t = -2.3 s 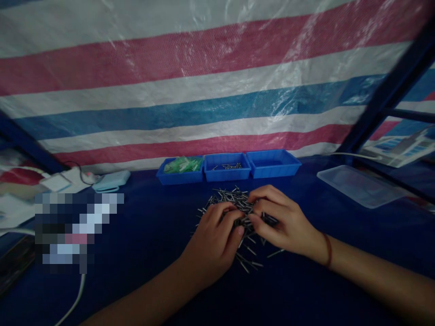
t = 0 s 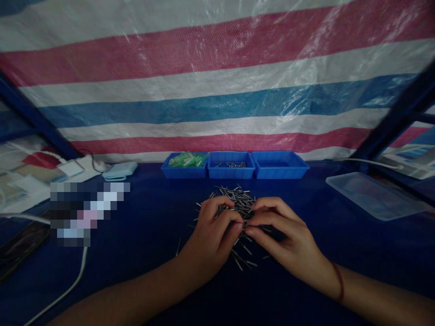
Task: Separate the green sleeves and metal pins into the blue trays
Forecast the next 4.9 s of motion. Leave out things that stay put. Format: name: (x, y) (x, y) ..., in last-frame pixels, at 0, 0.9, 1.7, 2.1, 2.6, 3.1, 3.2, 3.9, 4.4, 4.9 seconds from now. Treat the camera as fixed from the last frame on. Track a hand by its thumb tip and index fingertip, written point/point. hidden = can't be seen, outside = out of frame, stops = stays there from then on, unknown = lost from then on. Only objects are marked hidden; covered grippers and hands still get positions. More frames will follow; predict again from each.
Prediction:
metal pin: (245, 223) (248, 225) (246, 229) (248, 230) (237, 155) hidden hidden hidden hidden hidden
metal pin: (178, 246) (178, 246) (178, 246) (178, 246) (178, 231) (178, 220) (191, 223) hidden hidden hidden
left hand: (237, 224)/(242, 224) (241, 229)/(244, 224) (242, 229)/(244, 224) (242, 232)/(244, 229) (189, 206)/(195, 198) (175, 224)/(176, 226) (187, 228)/(188, 229) (241, 220)/(241, 219) (235, 220)/(238, 215) (236, 220)/(240, 219)
right hand: (251, 231)/(249, 226) (255, 229)/(249, 226) (253, 231)/(245, 228) (255, 228)/(248, 232) (242, 159)/(240, 158) (252, 196)/(249, 182) (254, 196)/(253, 184) (255, 194)/(252, 185) (255, 194)/(253, 184) (257, 193)/(255, 183)

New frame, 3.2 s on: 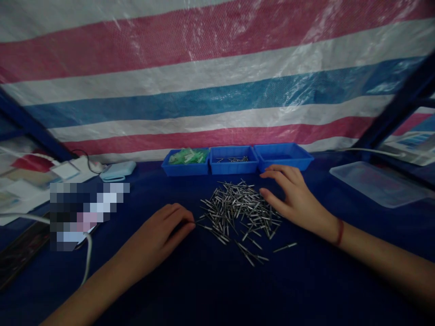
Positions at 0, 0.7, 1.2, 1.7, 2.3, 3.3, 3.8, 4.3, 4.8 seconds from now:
metal pin: hidden hidden hidden hidden (251, 201) (261, 211) (259, 214) (261, 213) hidden
left hand: (194, 226)/(194, 227) (248, 215)/(248, 214) (242, 215)/(245, 210) (243, 215)/(247, 213) (245, 202)/(246, 197) (258, 218)/(261, 222) (256, 219)/(257, 217) (256, 220)/(255, 211) (238, 207)/(240, 201)
right hand: (261, 190)/(259, 178) (261, 188)/(257, 179) (261, 188)/(258, 177) (263, 186)/(261, 177) (267, 208)/(263, 198) (268, 218)/(263, 218) (265, 218)/(260, 218) (269, 212)/(262, 218) (243, 150)/(242, 152)

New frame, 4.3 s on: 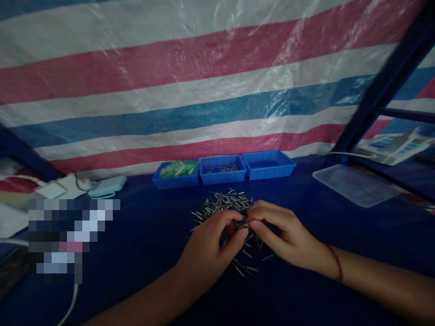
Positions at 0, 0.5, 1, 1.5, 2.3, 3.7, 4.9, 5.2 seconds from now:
metal pin: hidden hidden hidden hidden hidden (240, 222) (225, 171) hidden
left hand: (242, 230)/(241, 222) (225, 218)/(228, 211) (223, 222)/(226, 218) (229, 225)/(228, 219) (237, 227)/(237, 213) (239, 224)/(239, 225) (216, 214)/(225, 204) (227, 227)/(229, 223)
right hand: (252, 222)/(246, 228) (229, 162)/(229, 164) (253, 195)/(252, 201) (249, 214)/(255, 216) (249, 209)/(245, 212) (245, 223)/(243, 225) (227, 171)/(225, 169) (247, 203)/(242, 201)

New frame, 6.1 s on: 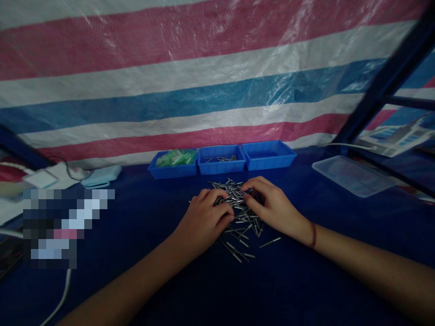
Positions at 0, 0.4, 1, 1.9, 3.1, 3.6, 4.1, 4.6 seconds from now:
metal pin: hidden hidden (237, 207) (239, 207) (239, 195) hidden hidden hidden
left hand: (232, 216)/(232, 217) (230, 214)/(230, 212) (233, 208)/(238, 208) (232, 209)/(236, 208) (228, 204)/(231, 200) (213, 201)/(221, 196) (220, 214)/(223, 214) (218, 212)/(223, 214)
right hand: (247, 196)/(240, 191) (248, 196)/(240, 192) (240, 213)/(231, 207) (246, 212)/(239, 213) (245, 198)/(238, 195) (234, 175)/(235, 171) (244, 199)/(239, 200) (244, 202)/(239, 204)

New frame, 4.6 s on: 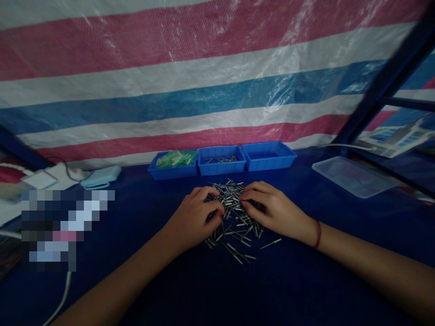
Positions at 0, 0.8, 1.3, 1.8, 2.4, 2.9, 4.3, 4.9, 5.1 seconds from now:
left hand: (219, 213)/(224, 215) (225, 207)/(226, 209) (233, 211)/(239, 218) (234, 214)/(236, 214) (234, 213)/(232, 215) (216, 199)/(216, 202) (218, 210)/(218, 209) stops
right hand: (245, 203)/(240, 205) (241, 215)/(234, 208) (242, 216)/(236, 216) (245, 212)/(237, 210) (245, 209)/(237, 212) (235, 149)/(233, 146) (252, 194)/(245, 193) stops

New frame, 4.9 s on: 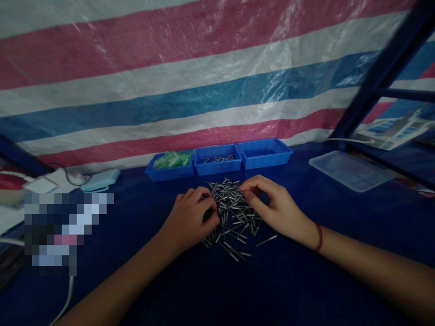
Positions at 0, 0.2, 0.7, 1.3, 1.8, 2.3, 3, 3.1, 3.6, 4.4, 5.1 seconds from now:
left hand: (215, 212)/(215, 212) (216, 210)/(214, 211) (219, 215)/(220, 212) (217, 211)/(216, 213) (215, 211)/(214, 213) (230, 211)/(234, 212) (227, 211)/(230, 209) (227, 212)/(231, 209) (228, 213)/(229, 208) (218, 213)/(218, 215) (219, 210)/(222, 210)
right hand: (247, 193)/(240, 192) (247, 193)/(240, 192) (247, 194)/(239, 193) (246, 194)/(239, 193) (246, 195)/(239, 194) (236, 210)/(230, 210) (238, 208)/(233, 210) (238, 209)/(233, 211) (237, 207)/(232, 214) (239, 196)/(234, 184) (230, 224)/(223, 223)

